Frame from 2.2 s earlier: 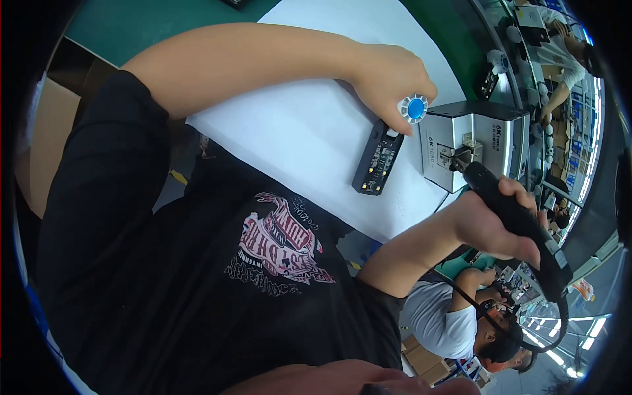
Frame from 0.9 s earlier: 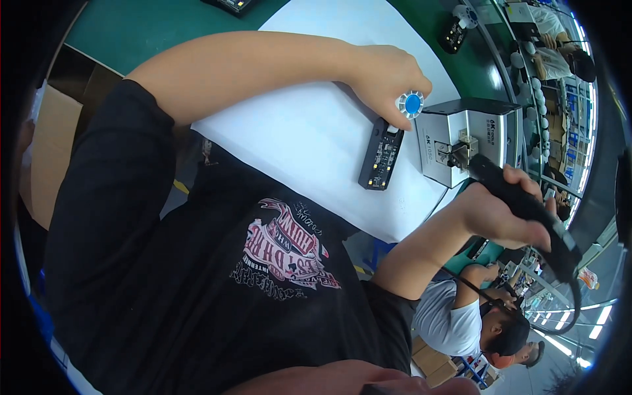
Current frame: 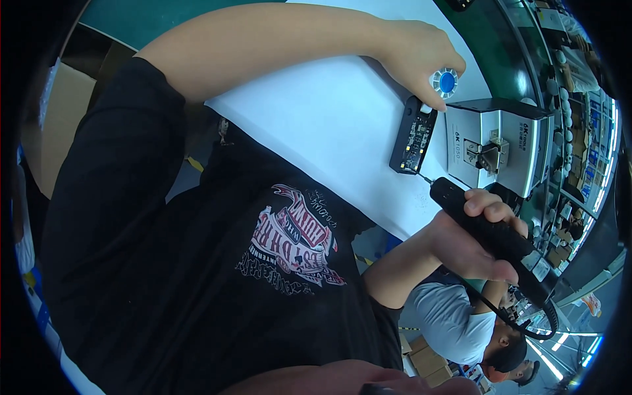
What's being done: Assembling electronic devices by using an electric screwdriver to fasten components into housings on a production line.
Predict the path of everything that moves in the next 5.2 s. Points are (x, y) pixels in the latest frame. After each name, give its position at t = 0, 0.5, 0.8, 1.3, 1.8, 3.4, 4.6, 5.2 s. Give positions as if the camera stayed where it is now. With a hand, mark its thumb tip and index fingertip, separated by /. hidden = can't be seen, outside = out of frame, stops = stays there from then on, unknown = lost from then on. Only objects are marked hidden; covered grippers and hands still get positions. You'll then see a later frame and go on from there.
black corded electric screwdriver: (488, 234) (545, 226) (514, 227) (493, 225) (496, 225) hidden (544, 204) (507, 193)
right hand: (506, 291)/(525, 215) (552, 279)/(571, 213) (530, 291)/(550, 210) (509, 288)/(529, 207) (508, 285)/(529, 209) unknown

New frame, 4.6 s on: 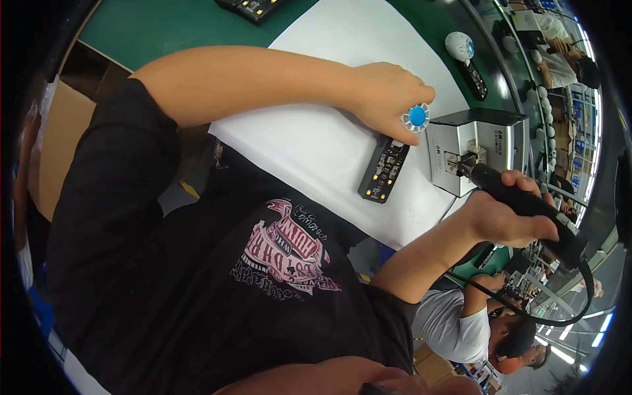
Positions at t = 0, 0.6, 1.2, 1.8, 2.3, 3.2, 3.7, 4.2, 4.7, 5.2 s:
black corded electric screwdriver: (527, 209) (490, 204) (524, 212) (482, 202) (479, 199) (482, 220) (485, 216) (520, 217) (476, 222) (473, 218)
black device with white and blue round head: (393, 151) (395, 151) (391, 148) (395, 147) (397, 146) (401, 120) stops
left hand: (411, 140)/(414, 103) (413, 138)/(411, 105) (409, 134)/(411, 100) (414, 131)/(413, 100) (415, 131)/(410, 102) (417, 105)/(412, 71) (420, 107)/(416, 72) (419, 105)/(413, 70) stops
right hand: (551, 248)/(549, 191) (518, 262)/(524, 179) (543, 262)/(548, 198) (511, 268)/(525, 181) (509, 264)/(519, 177) (504, 274)/(516, 200) (507, 269)/(514, 198) (536, 270)/(538, 204) (507, 278)/(512, 200) (498, 279)/(506, 200)

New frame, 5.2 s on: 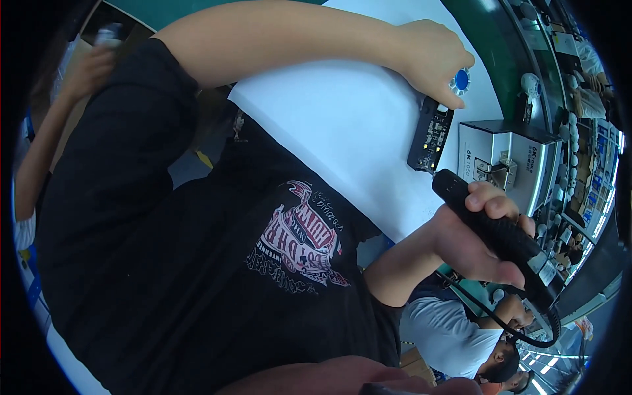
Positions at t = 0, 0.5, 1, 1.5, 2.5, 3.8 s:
black corded electric screwdriver: (498, 234) (526, 291) (533, 261) (500, 243) (488, 263) (453, 246)
left hand: (455, 105)/(450, 70) (455, 102)/(451, 67) (456, 103)/(453, 68) (458, 105)/(453, 70) (450, 100)/(459, 68) (493, 47)/(520, 25)
right hand: (510, 303)/(534, 220) (517, 339)/(563, 287) (524, 324)/(563, 262) (513, 311)/(544, 230) (497, 306)/(511, 256) (484, 259)/(480, 223)

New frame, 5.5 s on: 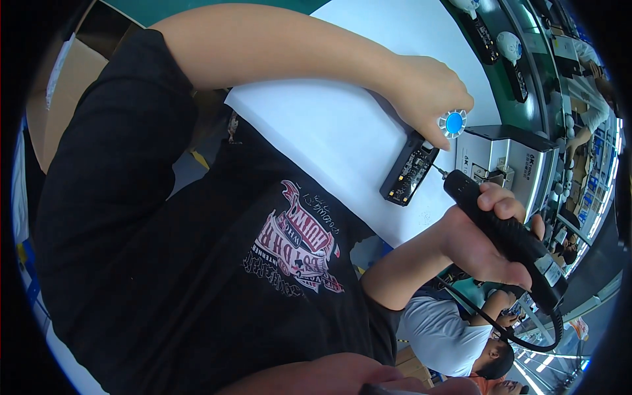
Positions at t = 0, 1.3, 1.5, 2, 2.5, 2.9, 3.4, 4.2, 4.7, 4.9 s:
black corded electric screwdriver: (507, 235) (506, 232) (502, 228) (539, 265) (498, 262) (541, 247) (494, 260) (538, 271) (497, 259) (488, 253)
black device with white and blue round head: (421, 155) (416, 155) (415, 155) (417, 148) (428, 138) (425, 135) (427, 135) (425, 132) (435, 125) (434, 123)
left hand: (444, 144)/(451, 111) (436, 141)/(443, 111) (436, 141)/(442, 111) (435, 138)/(444, 104) (446, 127)/(451, 91) (444, 123)/(450, 87) (447, 121)/(453, 87) (444, 119)/(451, 85) (453, 110)/(451, 75) (453, 109)/(450, 73)
right hand: (517, 298)/(546, 217) (524, 303)/(552, 206) (519, 301)/(546, 203) (533, 323)/(568, 256) (504, 325)/(532, 254) (553, 295)/(563, 229) (501, 324)/(531, 245) (533, 319)/(567, 253) (506, 319)/(537, 246) (496, 319)/(526, 239)

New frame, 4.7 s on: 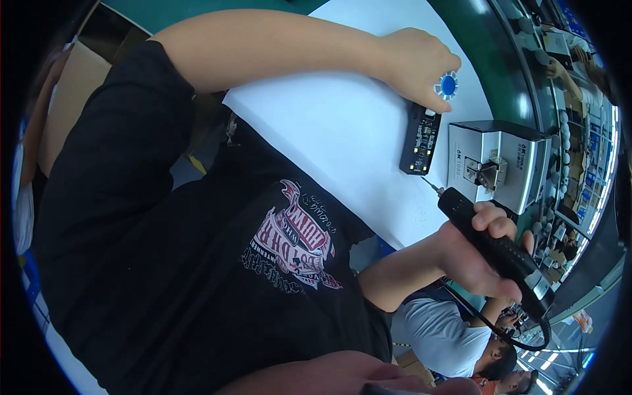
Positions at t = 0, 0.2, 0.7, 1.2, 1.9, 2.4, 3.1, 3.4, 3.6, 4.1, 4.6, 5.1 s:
black corded electric screwdriver: (496, 247) (486, 241) (486, 240) (502, 238) (441, 232) (444, 233) (518, 264) (537, 237) (515, 236) (492, 234) (501, 238) (498, 234)
black device with white and blue round head: (426, 122) (424, 121) (424, 123) (426, 115) outside hidden hidden hidden hidden hidden hidden hidden
black device with white and blue round head: hidden hidden hidden hidden hidden (416, 46) (411, 130) (407, 151) stops
left hand: (442, 107)/(439, 74) (442, 106)/(438, 73) (442, 107)/(435, 74) (445, 104)/(447, 71) outside (429, 54)/(413, 21) (439, 133)/(450, 97) (425, 149)/(438, 111) (431, 148)/(438, 114) unknown
right hand: (510, 306)/(535, 229) (500, 307)/(522, 222) (499, 307)/(526, 223) (527, 284)/(535, 230) (464, 251)/(461, 224) (471, 252)/(465, 224) (533, 311)/(546, 254) (550, 283)/(558, 222) (530, 302)/(547, 222) (504, 304)/(534, 219) (512, 308)/(540, 225) unknown

